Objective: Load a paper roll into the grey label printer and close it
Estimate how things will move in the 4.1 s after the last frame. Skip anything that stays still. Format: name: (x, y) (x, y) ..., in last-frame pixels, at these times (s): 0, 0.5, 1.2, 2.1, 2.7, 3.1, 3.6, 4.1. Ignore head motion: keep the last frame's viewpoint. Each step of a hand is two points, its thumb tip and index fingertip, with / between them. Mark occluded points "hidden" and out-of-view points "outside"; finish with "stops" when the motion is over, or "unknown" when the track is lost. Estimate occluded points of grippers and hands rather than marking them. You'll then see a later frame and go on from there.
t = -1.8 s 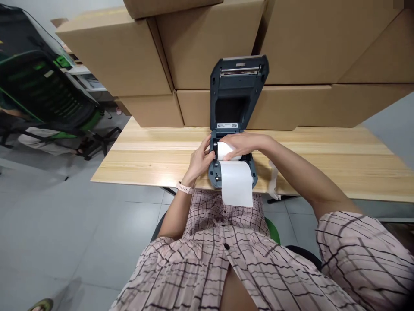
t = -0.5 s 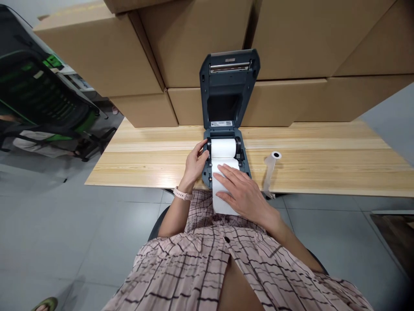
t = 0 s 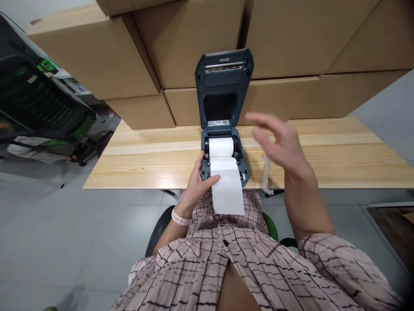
grey label printer with hinged lid: (221, 119) (224, 126) (223, 153) (223, 157) (223, 153) (224, 154) (226, 141) (222, 121)
left hand: (220, 174)/(204, 150) (216, 179)/(194, 151) (215, 164)/(199, 146) (232, 202)/(230, 200) (202, 179)/(196, 163) (203, 183)/(199, 164) (194, 152)/(196, 137) (211, 151)/(202, 136)
right hand: (249, 131)/(243, 119) (277, 80)/(239, 75) (245, 167)/(230, 163) (244, 165)/(233, 165) (235, 173)/(229, 160) (247, 178)/(247, 158) (258, 150)/(253, 117) (242, 68)/(246, 52)

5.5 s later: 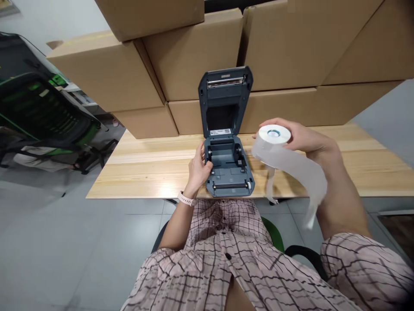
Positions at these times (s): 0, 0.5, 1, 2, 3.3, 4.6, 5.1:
large white label roll: (273, 141) (257, 144) stops
small white paper roll: (270, 172) (270, 172) (273, 163) (221, 165) (225, 166) stops
left hand: (210, 164)/(204, 140) (210, 165)/(207, 141) (209, 164)/(209, 143) (209, 163)/(210, 146) (214, 162)/(211, 143) (229, 186)/(202, 159) (229, 206)/(241, 176)
right hand: (271, 153)/(259, 128) (253, 150)/(252, 133) (268, 170)/(263, 162) (222, 168)/(211, 161) (232, 191)/(220, 185) (262, 87)/(260, 75) (255, 64)/(236, 63)

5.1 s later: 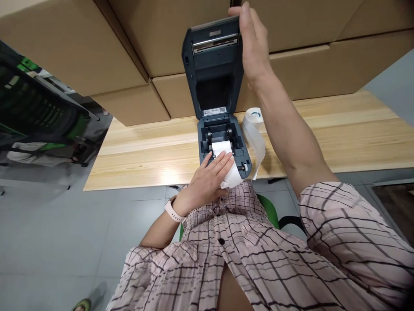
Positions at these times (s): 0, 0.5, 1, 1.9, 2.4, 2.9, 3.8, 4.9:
grey label printer with hinged lid: (218, 109) (218, 107) (223, 138) (222, 146) (222, 146) (222, 144) (219, 110) (217, 110)
left hand: (226, 190)/(237, 158) (220, 177)/(237, 165) (233, 209)/(238, 192) (203, 176)/(198, 164) (237, 182)/(235, 196) (197, 168)/(196, 152) (210, 145)/(201, 130) (204, 146)/(204, 126)
right hand: (251, 8)/(228, 16) (251, 12)/(226, 22) (253, 148)/(231, 133) (242, 163)/(228, 148) (238, 164)/(225, 152) (226, 171)/(223, 153) outside unknown

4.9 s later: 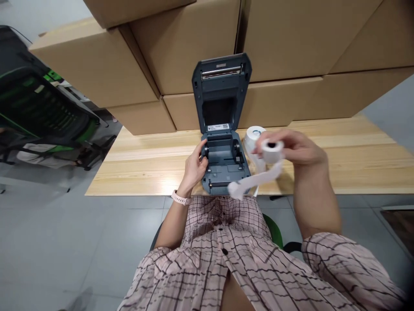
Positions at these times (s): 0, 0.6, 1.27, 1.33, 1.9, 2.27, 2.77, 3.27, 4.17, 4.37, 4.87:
grey label printer with hinged lid: (221, 126) (222, 126) (221, 127) (221, 128) (222, 126) (222, 126) (221, 126) (222, 125) (222, 124) (223, 134) (224, 159)
large white label roll: (254, 138) (254, 138) (259, 136) (265, 128) (221, 153) stops
left hand: (206, 159)/(207, 140) (207, 158)/(205, 139) (208, 157)/(203, 138) (208, 158)/(203, 138) (207, 158)/(202, 138) (207, 158)/(204, 138) (206, 158)/(204, 140) (207, 155)/(204, 142) (225, 183)/(200, 157) (223, 190)/(196, 162) (208, 168)/(192, 147)

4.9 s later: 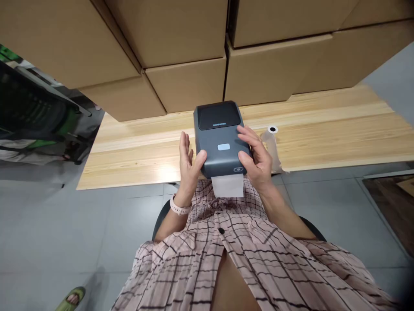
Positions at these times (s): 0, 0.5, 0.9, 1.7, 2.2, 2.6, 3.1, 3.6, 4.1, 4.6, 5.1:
grey label printer with hinged lid: (220, 140) (221, 139) (221, 140) (220, 139) (221, 140) (221, 138) (216, 109) (216, 104) stops
large white label roll: (217, 133) (217, 133) (217, 133) (217, 133) (217, 133) (217, 133) (217, 133) (217, 133) (217, 134) (264, 104) (251, 118)
left hand: (204, 150)/(184, 130) (212, 150)/(202, 132) (217, 187)/(216, 195) (192, 169)/(191, 160) (196, 163)/(192, 145) (196, 168)/(192, 146) (200, 132)/(193, 120) (201, 143)/(197, 129) (201, 143)/(202, 133) stops
right hand: (241, 150)/(236, 127) (235, 154)/(253, 125) (240, 152)/(250, 125) (222, 160)/(220, 154) (257, 157)/(249, 129) (255, 162)/(248, 129) outside (220, 29)/(222, 18) (211, 148)/(205, 132) (265, 111)/(248, 89) (261, 114)/(254, 99)

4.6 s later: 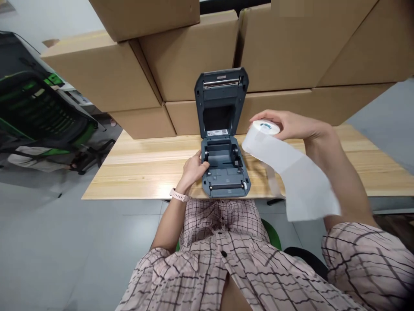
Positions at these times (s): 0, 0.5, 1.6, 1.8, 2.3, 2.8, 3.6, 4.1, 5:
large white label roll: (262, 136) (252, 146) stops
small white paper roll: (269, 160) (269, 160) (226, 168) (223, 170) stops
left hand: (206, 164)/(208, 154) (205, 165)/(207, 154) (206, 163)/(208, 153) (206, 164)/(208, 153) (207, 165)/(208, 152) (210, 162)/(206, 150) (213, 159)/(204, 145) (223, 176)/(221, 164) (226, 193)/(196, 162)
right hand: (263, 142)/(248, 124) (260, 143)/(254, 130) (221, 166)/(210, 160) (222, 168)/(212, 169) (227, 185)/(216, 174) (232, 186)/(219, 188) (235, 190)/(219, 189) (233, 192)/(220, 191) (266, 75)/(233, 72)

